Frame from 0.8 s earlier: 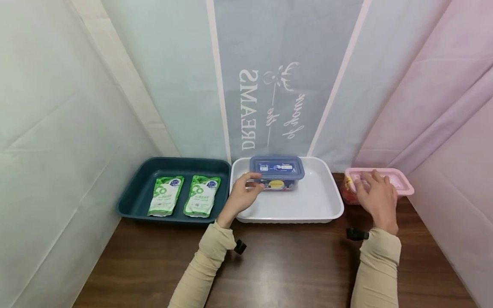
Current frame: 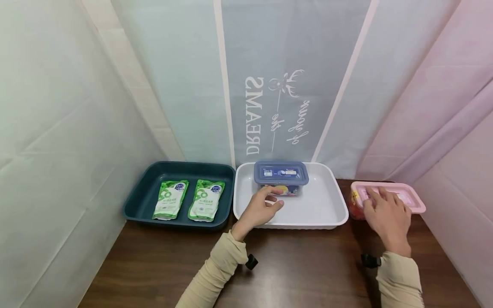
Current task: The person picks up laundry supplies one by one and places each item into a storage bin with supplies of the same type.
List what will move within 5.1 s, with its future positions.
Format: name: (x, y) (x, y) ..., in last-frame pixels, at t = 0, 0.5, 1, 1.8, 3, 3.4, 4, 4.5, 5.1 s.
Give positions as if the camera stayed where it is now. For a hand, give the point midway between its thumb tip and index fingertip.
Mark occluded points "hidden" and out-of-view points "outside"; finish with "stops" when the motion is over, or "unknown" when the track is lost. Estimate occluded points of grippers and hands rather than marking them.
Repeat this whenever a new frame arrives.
pink lidded plastic box: (385, 200) (390, 212) (392, 221) (389, 244) (356, 252) (342, 252) (329, 254) (312, 253) (302, 243)
left hand: (287, 199) (304, 213) (313, 221) (324, 236) (325, 240) (317, 240) (298, 244) (281, 245) (269, 233)
right hand: (376, 193) (380, 205) (381, 215) (375, 238) (344, 247) (369, 245) (368, 255) (352, 255) (344, 241)

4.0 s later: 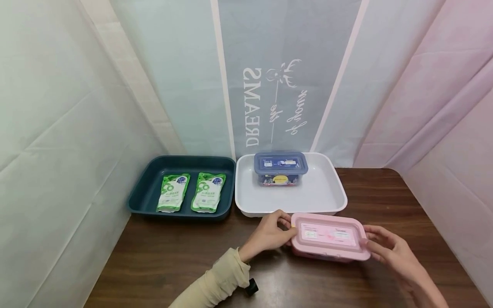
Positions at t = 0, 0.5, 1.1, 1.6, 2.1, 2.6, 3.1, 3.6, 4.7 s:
pink lidded plastic box: (329, 239) (312, 238) (302, 228) (295, 213) (294, 197) (288, 182) (287, 184) (286, 189) (285, 191)
left hand: (299, 231) (282, 232) (270, 221) (263, 205) (258, 192) (256, 178) (258, 181) (259, 186) (260, 190)
right hand: (366, 238) (351, 239) (343, 225) (339, 209) (339, 194) (332, 179) (323, 181) (316, 186) (317, 190)

